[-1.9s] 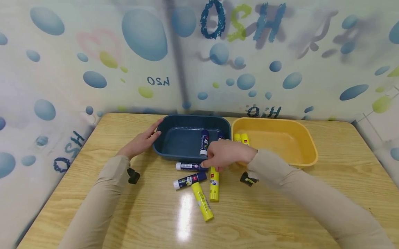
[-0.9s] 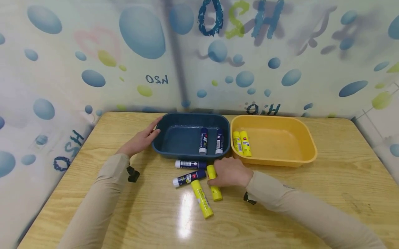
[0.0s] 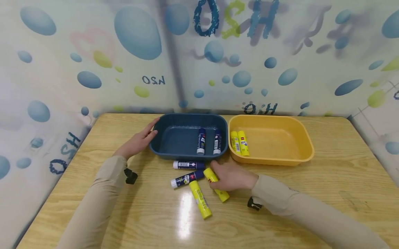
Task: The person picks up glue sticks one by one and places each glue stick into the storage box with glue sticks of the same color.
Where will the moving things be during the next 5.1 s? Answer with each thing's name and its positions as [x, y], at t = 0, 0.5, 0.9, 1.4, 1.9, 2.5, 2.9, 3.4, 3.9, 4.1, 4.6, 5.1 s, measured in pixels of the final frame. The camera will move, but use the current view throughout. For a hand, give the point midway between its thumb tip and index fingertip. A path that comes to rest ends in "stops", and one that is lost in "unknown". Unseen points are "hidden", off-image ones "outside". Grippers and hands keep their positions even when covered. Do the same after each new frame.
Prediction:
yellow glue stick: [216, 185] [221, 186] [240, 183] [251, 169] [257, 149] [258, 139] [257, 145] [251, 144] [256, 144] stops
right hand: [207, 180] [213, 180] [229, 175] [243, 161] [250, 142] [251, 134] [250, 140] [246, 138] [252, 141] [253, 143] [250, 146] [242, 155]

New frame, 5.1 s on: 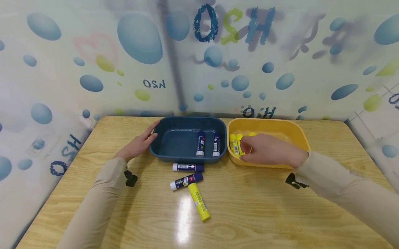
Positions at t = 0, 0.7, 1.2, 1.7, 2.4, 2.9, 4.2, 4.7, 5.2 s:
yellow glue stick: [199, 202] [199, 202] [199, 202] [199, 202] [198, 201] [199, 201] [215, 185] [225, 179] [235, 173]
right hand: [240, 157] [223, 182] [212, 197] [197, 199] [193, 200] [193, 203] [208, 186] [217, 180] [228, 173]

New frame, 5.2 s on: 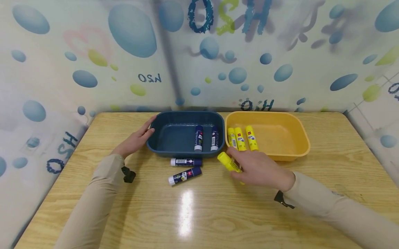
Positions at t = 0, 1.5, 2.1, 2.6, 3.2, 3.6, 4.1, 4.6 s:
yellow glue stick: [233, 167] [251, 142] [260, 134] [261, 134] [256, 138] [253, 139] stops
right hand: [226, 167] [246, 142] [254, 133] [256, 134] [252, 138] [252, 136] [253, 137] [250, 140]

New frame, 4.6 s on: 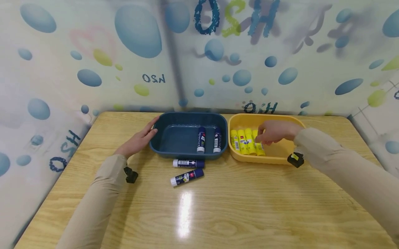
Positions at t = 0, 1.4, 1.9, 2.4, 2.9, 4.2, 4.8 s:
navy glue stick with white base: [187, 178] [187, 178] [187, 178] [187, 178] [184, 179] [191, 191] [199, 195]
right hand: [254, 142] [224, 168] [200, 185] [182, 184] [176, 180] [185, 192] [193, 195]

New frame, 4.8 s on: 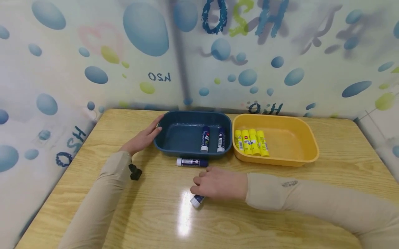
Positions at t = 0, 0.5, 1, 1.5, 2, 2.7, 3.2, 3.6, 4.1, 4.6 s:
navy glue stick with white base: [203, 194] [200, 186] [203, 155] [201, 137] [198, 138] [196, 142] [202, 144] [201, 141] stops
right hand: [197, 193] [196, 187] [199, 155] [197, 137] [195, 139] [192, 143] [198, 144] [197, 145] [182, 153] [178, 172]

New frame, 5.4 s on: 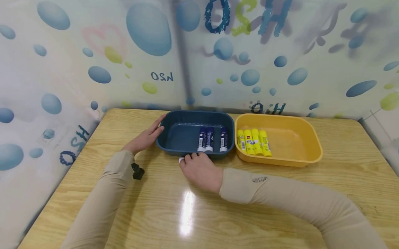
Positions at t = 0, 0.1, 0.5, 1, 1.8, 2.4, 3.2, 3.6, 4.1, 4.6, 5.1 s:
navy glue stick with white base: [190, 161] [189, 161] [192, 173] [192, 177] [195, 184] [198, 180] [202, 151] [202, 139] [201, 137] [195, 142] [200, 144]
right hand: [182, 165] [183, 165] [184, 173] [188, 176] [190, 183] [194, 180] [199, 149] [199, 137] [197, 134] [190, 139] [196, 142]

